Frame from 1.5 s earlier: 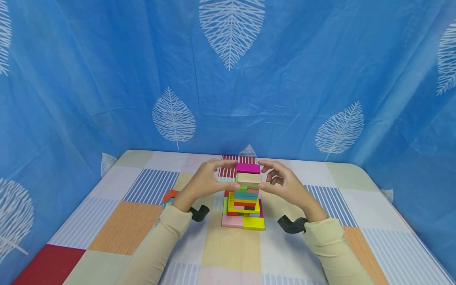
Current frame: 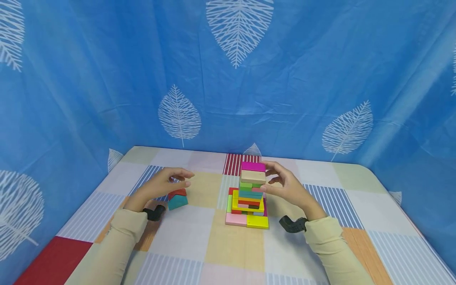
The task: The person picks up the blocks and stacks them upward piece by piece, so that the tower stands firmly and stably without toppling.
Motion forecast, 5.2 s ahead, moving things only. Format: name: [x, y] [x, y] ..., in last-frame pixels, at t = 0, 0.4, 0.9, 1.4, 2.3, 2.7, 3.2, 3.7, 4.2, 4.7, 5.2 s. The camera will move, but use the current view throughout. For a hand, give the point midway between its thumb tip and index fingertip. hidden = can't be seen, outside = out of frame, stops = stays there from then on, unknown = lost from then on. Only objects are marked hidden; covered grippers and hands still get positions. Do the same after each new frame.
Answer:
orange triangular block: [178, 192] [179, 191] [178, 188] [183, 181] [237, 153] [252, 160] [256, 164] stops
left hand: [192, 181] [179, 190] [177, 188] [182, 184] [237, 152] [253, 158] [258, 162] [255, 161] [229, 163] [197, 182] [179, 202]

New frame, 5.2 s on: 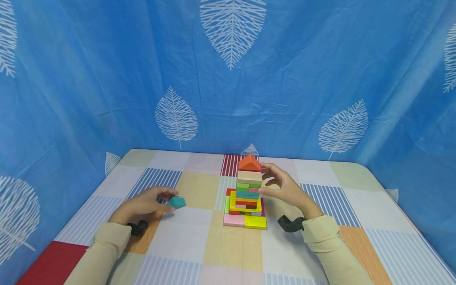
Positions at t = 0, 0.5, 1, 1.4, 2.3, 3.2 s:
teal triangular block: [177, 203] [177, 203] [196, 180] [219, 168] [250, 173] [249, 173]
left hand: [176, 203] [177, 206] [197, 181] [218, 167] [250, 174] [242, 166]

